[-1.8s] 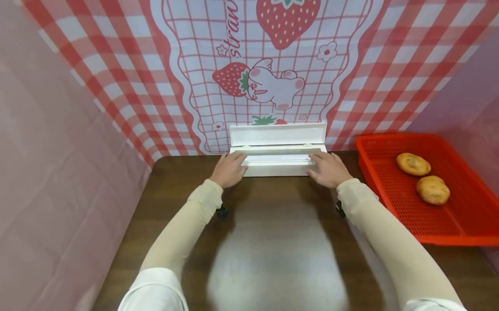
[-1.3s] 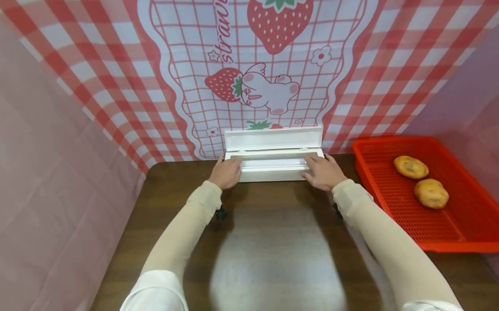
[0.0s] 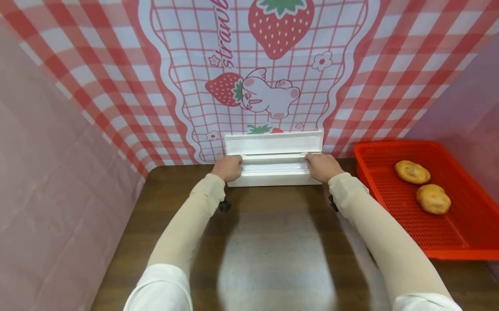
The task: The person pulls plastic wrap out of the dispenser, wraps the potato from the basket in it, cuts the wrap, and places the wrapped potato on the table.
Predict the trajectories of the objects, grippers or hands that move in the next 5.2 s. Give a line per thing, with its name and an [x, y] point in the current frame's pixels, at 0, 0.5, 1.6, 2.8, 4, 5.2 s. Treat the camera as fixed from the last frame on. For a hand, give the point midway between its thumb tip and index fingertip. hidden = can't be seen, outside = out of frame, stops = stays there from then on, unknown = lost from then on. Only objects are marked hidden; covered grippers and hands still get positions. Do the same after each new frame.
clear plastic wrap: [274, 168] [274, 168] [274, 166] [275, 161] [275, 156] [275, 152]
left hand: [247, 165] [246, 168] [243, 162] [240, 153] [238, 144] [235, 138]
right hand: [310, 162] [312, 164] [316, 158] [319, 149] [323, 141] [324, 135]

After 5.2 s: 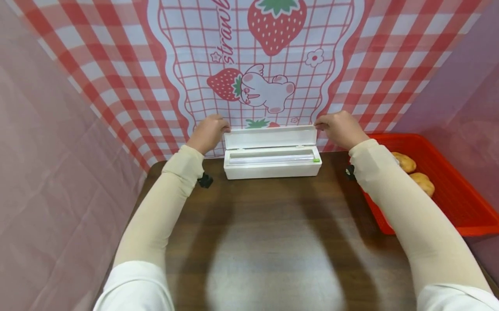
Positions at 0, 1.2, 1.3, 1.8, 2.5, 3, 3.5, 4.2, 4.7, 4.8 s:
clear plastic wrap: [272, 144] [273, 167] [273, 168] [273, 160] [273, 152] [273, 150] [274, 148] [274, 167] [275, 192] [275, 193]
left hand: [235, 131] [232, 169] [233, 172] [232, 159] [232, 140] [231, 138] [230, 135] [224, 166] [232, 217] [234, 222]
right hand: [318, 127] [319, 176] [319, 178] [322, 161] [326, 138] [328, 134] [330, 133] [326, 179] [324, 219] [325, 221]

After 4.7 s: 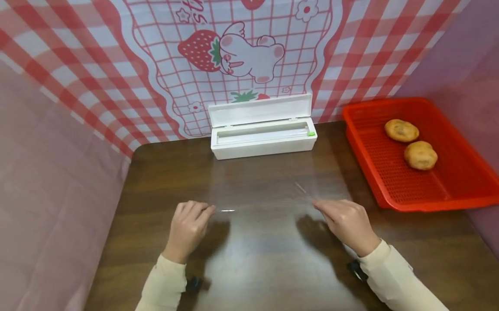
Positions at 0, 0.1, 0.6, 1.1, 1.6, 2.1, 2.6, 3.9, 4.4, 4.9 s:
round yellow potato: [420, 155] [420, 155] [420, 155] [420, 155] [420, 155] [420, 155] [419, 153] [344, 150] [326, 160] [298, 174]
left hand: [218, 207] [222, 212] [229, 217] [231, 224] [234, 227] [233, 229] [229, 228] [228, 221] [230, 222] [247, 220]
right hand: [319, 205] [320, 207] [316, 211] [321, 213] [324, 223] [408, 156] [424, 160] [353, 153] [335, 160] [310, 173]

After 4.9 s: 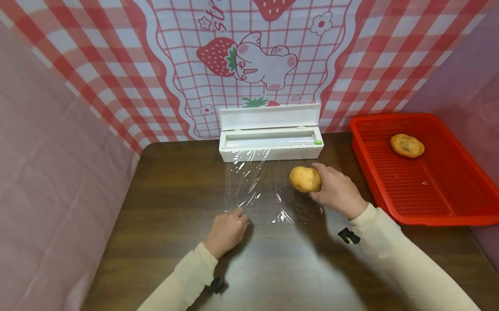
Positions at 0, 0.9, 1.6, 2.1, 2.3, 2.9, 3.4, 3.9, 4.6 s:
clear plastic wrap: [273, 187] [272, 185] [272, 184] [272, 183] [272, 183] [271, 182] [272, 182] [272, 180] [271, 176]
round yellow potato: [306, 179] [275, 198] [272, 202] [270, 202] [269, 202] [267, 202] [268, 201] [270, 203] [268, 193]
left hand: [252, 221] [261, 223] [262, 218] [263, 216] [263, 216] [263, 212] [263, 209] [273, 201] [270, 193]
right hand: [316, 179] [285, 197] [281, 201] [277, 201] [276, 202] [273, 206] [273, 203] [274, 203] [274, 193]

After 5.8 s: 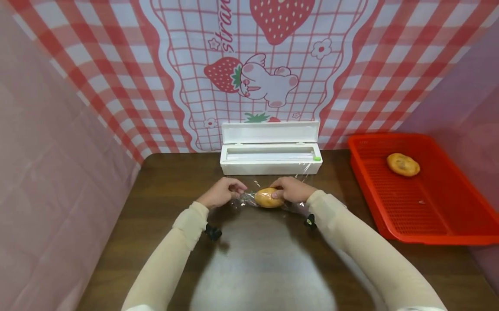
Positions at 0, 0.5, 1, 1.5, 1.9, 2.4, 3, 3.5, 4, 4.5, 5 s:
clear plastic wrap: [271, 187] [269, 187] [271, 184] [271, 184] [272, 183] [271, 179] [270, 180] [271, 180] [272, 182] [272, 179] [272, 177]
round yellow potato: [269, 198] [269, 197] [273, 195] [271, 195] [272, 192] [271, 191] [270, 188] [271, 186] [271, 185] [272, 184] [273, 179]
left hand: [249, 193] [237, 191] [271, 192] [275, 195] [276, 194] [275, 194] [276, 185] [275, 189] [275, 185] [273, 184] [278, 177]
right hand: [275, 193] [273, 191] [272, 191] [279, 189] [293, 192] [282, 189] [276, 186] [276, 184] [275, 182] stops

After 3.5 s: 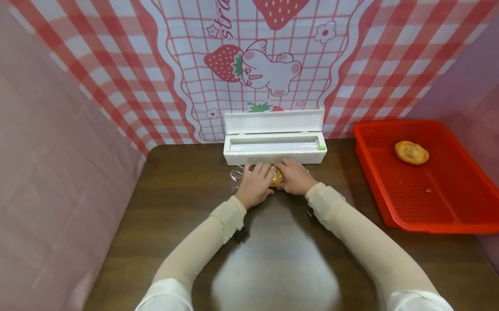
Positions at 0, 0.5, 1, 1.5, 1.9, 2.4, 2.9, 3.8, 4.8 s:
round yellow potato: [274, 177] [274, 177] [275, 175] [276, 171] [278, 169] [277, 167] [273, 171] stops
left hand: [279, 180] [278, 176] [277, 175] [282, 168] [283, 170] [282, 167] [280, 174] [329, 151] [323, 151]
right hand: [280, 176] [278, 174] [280, 173] [280, 170] [281, 169] [282, 167] [321, 149] [328, 148] [324, 151]

